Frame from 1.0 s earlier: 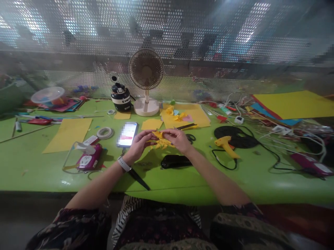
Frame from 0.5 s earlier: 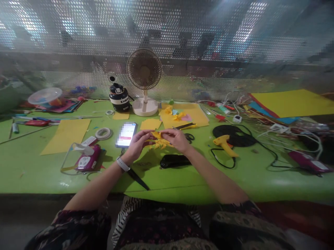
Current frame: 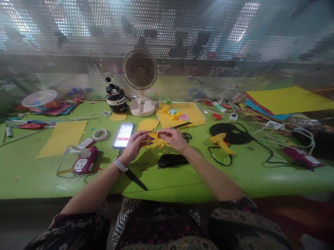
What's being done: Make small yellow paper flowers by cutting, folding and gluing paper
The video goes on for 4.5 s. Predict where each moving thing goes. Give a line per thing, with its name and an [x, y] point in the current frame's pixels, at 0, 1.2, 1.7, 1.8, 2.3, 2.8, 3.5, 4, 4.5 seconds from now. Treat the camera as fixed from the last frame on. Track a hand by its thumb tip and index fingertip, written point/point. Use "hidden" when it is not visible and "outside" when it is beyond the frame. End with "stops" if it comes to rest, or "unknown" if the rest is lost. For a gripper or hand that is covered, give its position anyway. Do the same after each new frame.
left hand: [148, 134]/[150, 132] [153, 142]/[154, 135] [151, 138]/[151, 138] [151, 138]/[152, 138] [151, 139]/[151, 136] [151, 139]/[152, 137] stops
right hand: [158, 135]/[155, 134] [157, 138]/[152, 136] [164, 132]/[158, 130] [163, 133]/[158, 131] [162, 134]/[157, 133] [162, 134]/[158, 133] [162, 134]/[158, 133] [161, 138]/[156, 135] [159, 138]/[154, 137]

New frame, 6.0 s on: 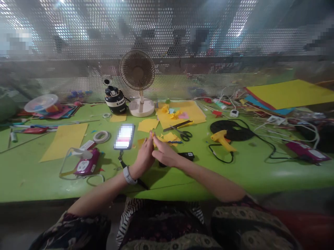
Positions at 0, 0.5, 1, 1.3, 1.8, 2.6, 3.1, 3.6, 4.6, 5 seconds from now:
folded yellow paper flower: [153, 141] [153, 138] [153, 139] [154, 140] [154, 140] [154, 138] [158, 132] [159, 136] stops
small yellow paper square: [140, 143] [140, 143] [140, 143] [140, 143] [140, 143] [140, 143] [140, 143] [140, 143] [143, 146] [145, 136]
left hand: [152, 149]/[155, 132] [153, 141]/[155, 136] [153, 140]/[154, 138] [153, 141]/[154, 139] [154, 140]/[155, 140] [152, 141]/[153, 136] [151, 137]/[149, 131] [146, 134]/[146, 130] [146, 142]/[143, 141] [145, 133]/[141, 132]
right hand: [152, 150]/[147, 134] [159, 138]/[155, 138] [157, 139]/[152, 135] [157, 140]/[150, 132] [157, 139]/[151, 136] [159, 137]/[154, 136] [164, 134]/[161, 131] [168, 132]/[164, 128] [175, 131]/[174, 131] [185, 136]/[186, 134]

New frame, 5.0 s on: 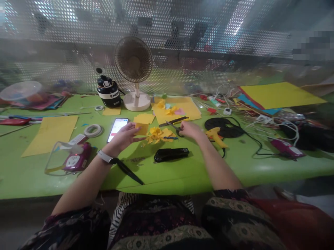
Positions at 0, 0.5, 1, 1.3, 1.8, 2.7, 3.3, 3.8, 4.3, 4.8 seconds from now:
black-handled scissors: [178, 130] [181, 129] [176, 115] [167, 120] [158, 127] [152, 134] stops
small yellow paper square: [140, 130] [143, 128] [143, 128] [151, 130] [152, 136] [133, 123] [135, 125] stops
left hand: [140, 127]/[137, 126] [141, 127]/[141, 125] [145, 130]/[146, 127] [151, 137]/[153, 137] [154, 142]/[154, 133] [137, 122]/[136, 121] [143, 127]/[142, 126] stops
right hand: [181, 132]/[181, 129] [185, 134]/[188, 136] [170, 121]/[175, 116] [158, 131]/[166, 115] [158, 135]/[164, 110] [155, 143]/[160, 132] [153, 145]/[155, 137] stops

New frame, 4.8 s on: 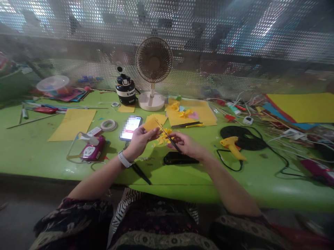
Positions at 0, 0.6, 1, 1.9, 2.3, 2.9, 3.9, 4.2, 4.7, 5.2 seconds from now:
small yellow paper square: [151, 125] [151, 125] [151, 126] [152, 128] [155, 131] [156, 131] [158, 135] stops
right hand: [164, 147]/[166, 139] [164, 148]/[167, 140] [164, 147]/[166, 141] [165, 147]/[168, 142] [165, 147]/[168, 142] [164, 147]/[167, 143] [163, 148]/[166, 145] [163, 148]/[165, 147] stops

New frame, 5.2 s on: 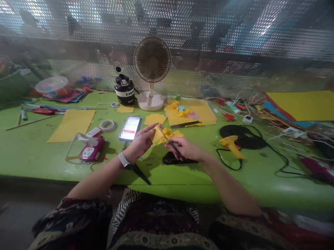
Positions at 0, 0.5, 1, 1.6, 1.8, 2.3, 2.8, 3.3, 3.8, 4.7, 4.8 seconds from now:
black-handled scissors: [170, 142] [170, 143] [174, 141] [193, 133] stops
small yellow paper square: [157, 135] [158, 136] [155, 135] [151, 138] [152, 138] [156, 140] [156, 144] [150, 152] stops
thin yellow paper strip: hidden hidden [160, 131] [157, 132] [158, 133] [163, 135] [163, 138] [163, 139] [162, 138] [157, 139] [157, 138]
left hand: [155, 130]/[158, 124] [155, 131]/[158, 124] [154, 131]/[156, 125] [155, 130]/[155, 127] [156, 130]/[156, 127] [159, 132]/[160, 127] [162, 138]/[162, 133] [165, 142]/[162, 137] [165, 143]/[164, 144] [159, 134]/[158, 134] [159, 133]/[158, 133]
right hand: [163, 149]/[165, 148] [162, 150]/[165, 149] [168, 145]/[167, 145] [192, 136]/[196, 133] [193, 138]/[193, 136] [163, 137]/[165, 140] [167, 138]/[169, 141] [167, 140]/[168, 143] [168, 138]/[168, 139] [184, 141]/[181, 140] [185, 138]/[182, 138]

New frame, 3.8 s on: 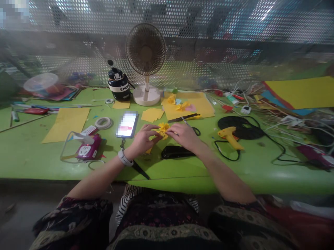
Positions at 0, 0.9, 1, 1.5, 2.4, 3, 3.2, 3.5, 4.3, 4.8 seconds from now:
blue quilling tool: hidden [178, 133] [179, 129] [170, 125] [166, 128] [166, 128] [165, 128] [165, 129] stops
left hand: [163, 138]/[162, 138] [156, 128]/[156, 129] stops
right hand: [165, 132]/[166, 134] [182, 135]/[180, 134] [183, 132]/[180, 132] [171, 126]/[175, 132] [168, 127]/[172, 135] [167, 127]/[171, 136] [167, 128]/[171, 136] [167, 129]/[171, 137] [165, 131]/[170, 138] [164, 133]/[166, 138]

